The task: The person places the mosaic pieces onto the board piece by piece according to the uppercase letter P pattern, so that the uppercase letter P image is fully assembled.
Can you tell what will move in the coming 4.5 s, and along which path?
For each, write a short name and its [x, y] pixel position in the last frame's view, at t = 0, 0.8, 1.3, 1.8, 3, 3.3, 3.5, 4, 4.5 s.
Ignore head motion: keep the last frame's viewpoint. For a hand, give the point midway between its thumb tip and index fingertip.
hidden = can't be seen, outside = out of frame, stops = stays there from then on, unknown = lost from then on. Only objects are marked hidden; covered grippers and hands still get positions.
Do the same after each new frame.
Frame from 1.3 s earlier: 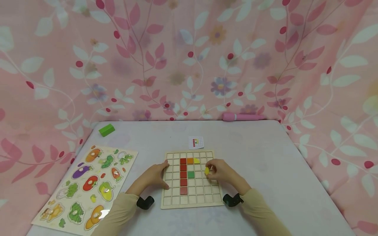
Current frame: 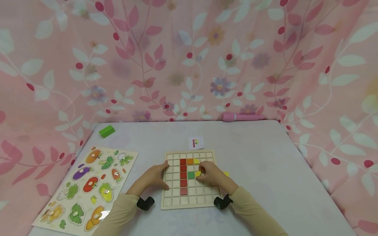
yellow square mosaic piece: [226, 174] [226, 174] [226, 174] hidden [225, 175] [225, 175] [225, 175] [226, 171] [218, 165]
right hand: [197, 176] [196, 176] [196, 176] [203, 170] [226, 175] [226, 177] [226, 177] [226, 173] [217, 167]

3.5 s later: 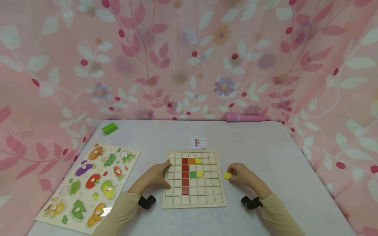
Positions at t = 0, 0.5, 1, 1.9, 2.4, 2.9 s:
yellow square mosaic piece: [227, 176] [228, 172] [220, 165] [207, 163] [203, 166] hidden
right hand: [228, 178] [228, 174] [219, 168] [206, 165] [201, 168] unknown

